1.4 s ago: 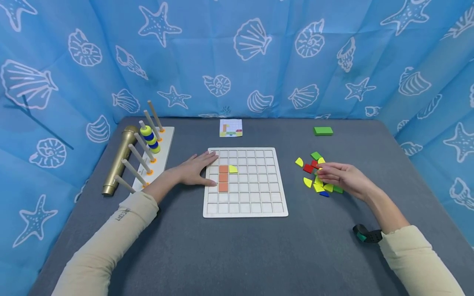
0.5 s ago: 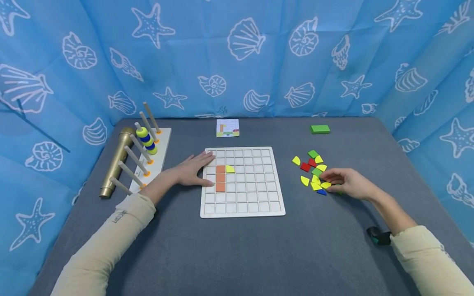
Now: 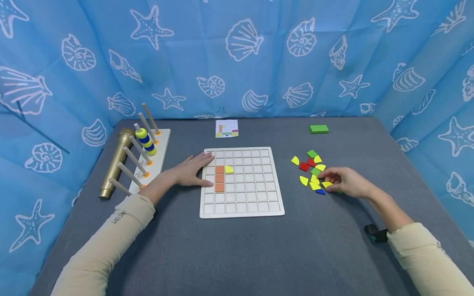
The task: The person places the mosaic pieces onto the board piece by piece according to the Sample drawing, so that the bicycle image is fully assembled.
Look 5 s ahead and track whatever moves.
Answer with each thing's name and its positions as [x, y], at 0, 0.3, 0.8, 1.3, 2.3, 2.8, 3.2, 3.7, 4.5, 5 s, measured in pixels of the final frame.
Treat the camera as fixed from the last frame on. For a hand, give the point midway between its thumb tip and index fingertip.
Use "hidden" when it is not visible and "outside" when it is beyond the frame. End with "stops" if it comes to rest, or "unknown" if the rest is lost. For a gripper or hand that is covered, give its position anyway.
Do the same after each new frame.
yellow quarter-circle tile: [327, 184] [322, 177] [291, 174] [257, 184] [211, 197] stops
right hand: [326, 185] [323, 179] [295, 174] [262, 182] [215, 195] [212, 193] [211, 189] [209, 191] [221, 182] [262, 167]

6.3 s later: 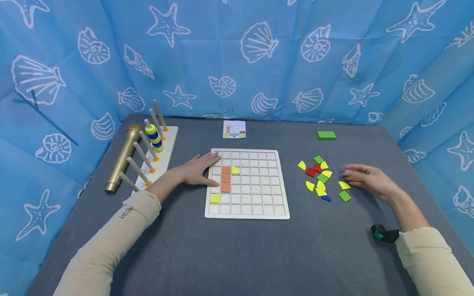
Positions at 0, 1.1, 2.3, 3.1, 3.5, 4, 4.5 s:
yellow quarter-circle tile: [344, 185] [348, 179] [298, 177] [256, 196] [234, 204] [218, 209] [215, 208]
right hand: [349, 169] [347, 178] [299, 177] [261, 196] [240, 203] [223, 209] [223, 206]

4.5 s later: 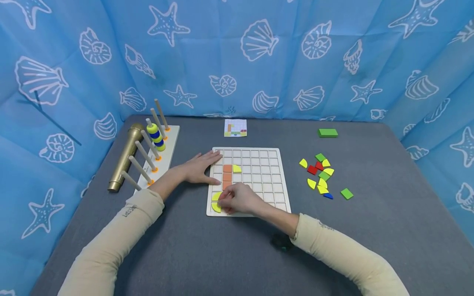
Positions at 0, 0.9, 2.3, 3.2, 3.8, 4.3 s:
right hand: [224, 205] [220, 204] [285, 171] [334, 177] [321, 186] [318, 187]

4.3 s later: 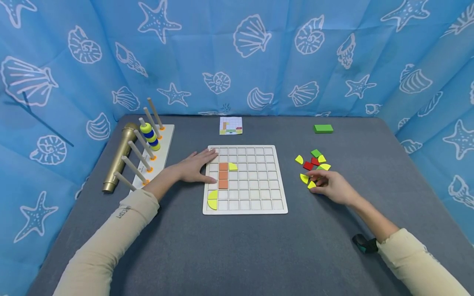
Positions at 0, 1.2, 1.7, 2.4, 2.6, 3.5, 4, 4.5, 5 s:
yellow quarter-circle tile: [312, 185] [269, 184] [239, 191] [223, 194] stops
right hand: [313, 183] [273, 184] [244, 191] [227, 194] [227, 194] [278, 173] [313, 171] [316, 173] [308, 175]

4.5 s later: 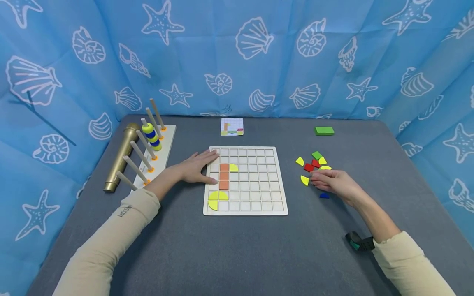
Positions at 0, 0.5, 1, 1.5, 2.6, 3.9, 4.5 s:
yellow quarter-circle tile: [304, 180] [302, 180] [300, 179] [303, 176] [254, 191] [224, 204] [223, 205]
right hand: [317, 175] [309, 177] [306, 178] [305, 178] [260, 191] [229, 200] [229, 199]

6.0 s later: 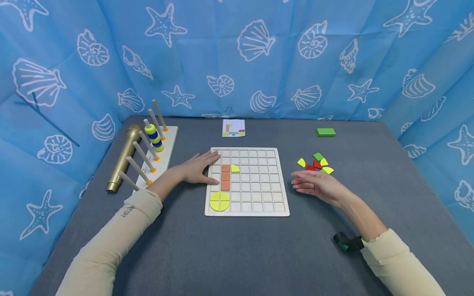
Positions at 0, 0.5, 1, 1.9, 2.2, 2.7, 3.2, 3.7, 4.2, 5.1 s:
green square tile: [345, 193] [345, 193] [345, 193] [345, 192] [348, 185] [313, 184] [275, 191] [249, 195] [238, 195] [236, 197]
right hand: [300, 175] [341, 170] [347, 180] [347, 189] [350, 184] [317, 182] [280, 189] [256, 193] [244, 194] [243, 191]

